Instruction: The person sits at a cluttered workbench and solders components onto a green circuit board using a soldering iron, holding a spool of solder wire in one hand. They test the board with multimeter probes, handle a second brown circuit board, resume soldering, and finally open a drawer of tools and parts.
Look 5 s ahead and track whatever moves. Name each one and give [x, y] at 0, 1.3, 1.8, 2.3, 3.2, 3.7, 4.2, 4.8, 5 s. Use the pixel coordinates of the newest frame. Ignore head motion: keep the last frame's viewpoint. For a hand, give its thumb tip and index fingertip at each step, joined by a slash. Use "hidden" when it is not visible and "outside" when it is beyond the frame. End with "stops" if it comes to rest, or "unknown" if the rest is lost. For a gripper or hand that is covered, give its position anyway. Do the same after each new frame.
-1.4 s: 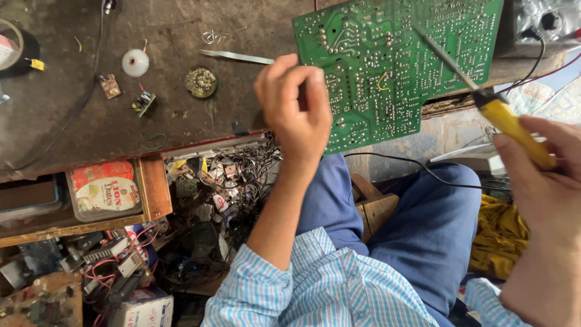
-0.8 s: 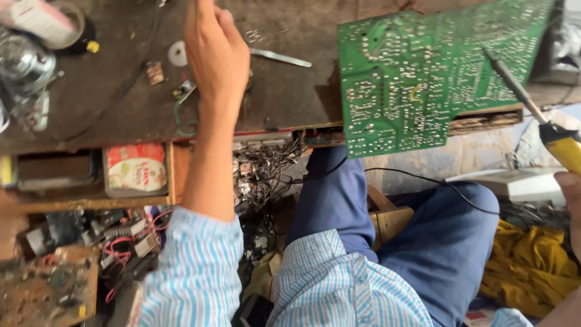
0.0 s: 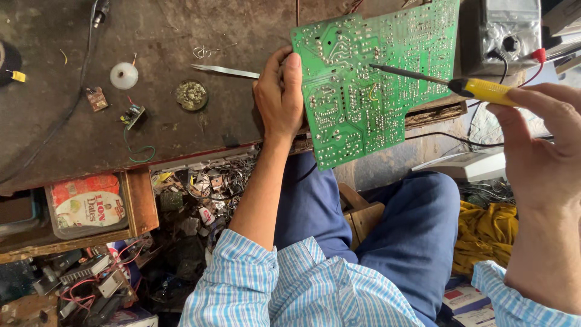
yellow-handled soldering iron: [468, 87] [451, 87] [448, 155] [426, 147] [415, 137] [423, 127] [426, 143] [430, 139] [434, 137]
left hand: [295, 58]/[294, 49] [291, 62]/[295, 46] [285, 64]/[296, 49] [283, 65]/[297, 52] [287, 65]/[296, 48] [284, 64]/[297, 69] [282, 65]/[291, 79] [285, 65]/[295, 78] [284, 65]/[295, 77]
right hand: [503, 125]/[516, 109] [488, 118]/[501, 103] [462, 181]/[479, 169] [441, 170]/[458, 157] [432, 160]/[447, 148] [444, 148]/[457, 132] [444, 162]/[457, 152] [448, 159]/[461, 150] [451, 159]/[465, 146]

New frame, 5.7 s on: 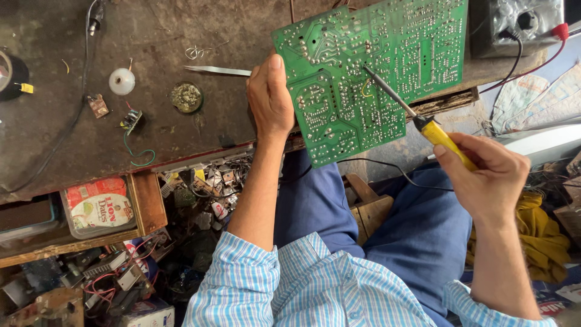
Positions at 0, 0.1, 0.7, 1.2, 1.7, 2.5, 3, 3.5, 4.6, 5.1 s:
yellow-handled soldering iron: [424, 124] [421, 125] [418, 126] [415, 126] [482, 184] hidden hidden hidden hidden hidden
black power cord with plug: hidden hidden hidden hidden hidden hidden hidden hidden outside [322, 262]
left hand: [274, 60]/[288, 73] [274, 60]/[287, 74] [272, 60]/[280, 81] [269, 59]/[277, 82] [259, 69]/[264, 76] [245, 85]/[243, 109] [310, 184]/[302, 154] [254, 241]/[247, 236] outside [307, 262]/[328, 263]
right hand: [441, 147]/[452, 136] [439, 148]/[448, 135] [437, 148]/[445, 139] [433, 148]/[443, 139] [468, 201]/[468, 190] [345, 112]/[342, 100] [520, 250]/[522, 243] [359, 268]/[351, 240] outside [373, 188]/[360, 165]

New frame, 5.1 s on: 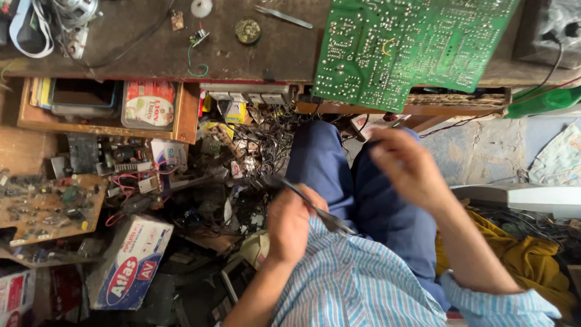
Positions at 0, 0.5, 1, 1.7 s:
black power cord with plug: [309, 203] [301, 151] [315, 133] [246, 154]
wooden tool drawer: [413, 102] [410, 103] [408, 105] [397, 154]
left hand: [295, 198]/[314, 206] [295, 128]/[294, 134] [317, 122]/[315, 106] [258, 143]/[251, 127]
right hand: [374, 151]/[369, 129] [382, 125]/[378, 112] [380, 122]/[378, 113] [377, 219]/[375, 210]

